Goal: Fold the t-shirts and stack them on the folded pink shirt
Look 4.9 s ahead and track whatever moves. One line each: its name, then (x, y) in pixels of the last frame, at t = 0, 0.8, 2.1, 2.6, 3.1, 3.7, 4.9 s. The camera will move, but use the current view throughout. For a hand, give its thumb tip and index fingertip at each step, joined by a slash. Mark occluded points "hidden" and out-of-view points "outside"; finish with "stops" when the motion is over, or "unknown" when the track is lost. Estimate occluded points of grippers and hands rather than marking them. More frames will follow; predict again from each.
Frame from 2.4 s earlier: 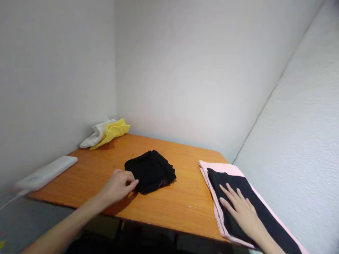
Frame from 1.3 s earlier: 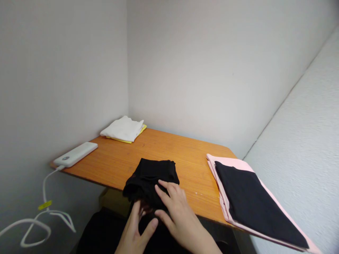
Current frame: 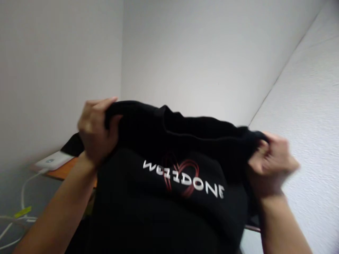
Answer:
black t-shirt with heart print: (172, 187) (161, 162) (156, 171) (149, 165) (134, 172) (145, 173) (150, 175)
left hand: (127, 114)/(122, 98) (126, 141)/(124, 139) (189, 207)/(187, 207) (157, 169)/(153, 168) (111, 186)/(110, 186) (126, 190)/(129, 190) (136, 139)/(133, 141)
right hand: (242, 133)/(239, 128) (171, 169)/(175, 161) (200, 157)/(199, 159) (179, 127)/(180, 128) (133, 132)/(135, 133) (135, 158)/(141, 151) (138, 166)/(146, 148)

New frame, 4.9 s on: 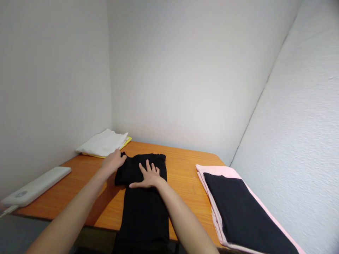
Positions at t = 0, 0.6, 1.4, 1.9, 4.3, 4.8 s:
black t-shirt with heart print: (145, 196) (148, 197) (145, 203) (150, 196) (227, 185) (227, 185)
left hand: (127, 155)/(124, 157) (148, 184)/(152, 173) (110, 220)/(135, 208) (131, 184)/(133, 187) (128, 161)/(124, 155) (119, 146)/(116, 144)
right hand: (130, 187)/(140, 163) (151, 176)/(151, 164) (167, 244)/(156, 214) (172, 183)/(169, 188) unknown

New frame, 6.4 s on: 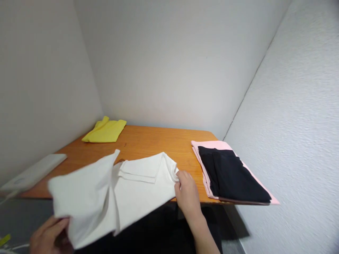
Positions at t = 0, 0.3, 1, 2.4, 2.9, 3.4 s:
white t-shirt: (122, 192) (160, 214) (168, 225) outside (159, 213) (153, 190)
right hand: (182, 183)/(177, 182) (192, 176)/(190, 187) (180, 197)/(181, 200) (276, 231)/(264, 215) unknown

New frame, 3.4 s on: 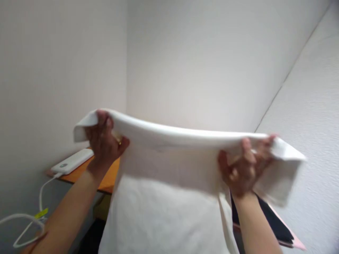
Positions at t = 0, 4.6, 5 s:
white t-shirt: (172, 190) (151, 179) (151, 180)
left hand: (127, 132)/(116, 115) (148, 143)/(143, 145) (153, 155)/(158, 149)

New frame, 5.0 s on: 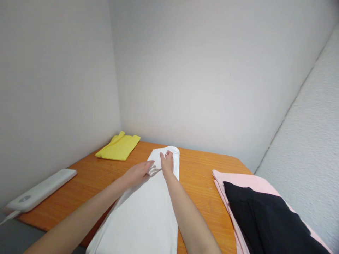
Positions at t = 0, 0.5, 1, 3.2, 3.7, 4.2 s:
white t-shirt: (146, 208) (144, 217) (144, 216) (146, 213) (183, 223) outside
left hand: (147, 173)/(154, 164) (138, 174)/(148, 168) outside (128, 191)/(123, 196) (162, 198)/(161, 193) (303, 249)/(273, 215)
right hand: (164, 155)/(168, 151) (162, 161)/(159, 155) (179, 230)/(177, 240) (179, 208)/(187, 222) (213, 198)/(209, 176) outside

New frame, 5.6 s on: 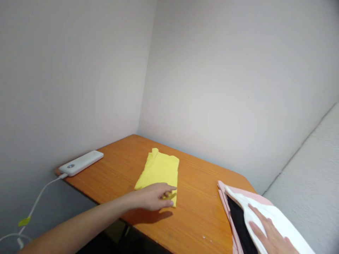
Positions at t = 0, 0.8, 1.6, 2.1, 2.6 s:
yellow t-shirt: (159, 175) (166, 203) (167, 225) (177, 206) (183, 192)
left hand: (172, 204)/(176, 192) (155, 166)/(160, 164) (149, 183)/(146, 179) unknown
right hand: (263, 227)/(255, 206) (208, 197)/(211, 198) (208, 230)/(206, 225) unknown

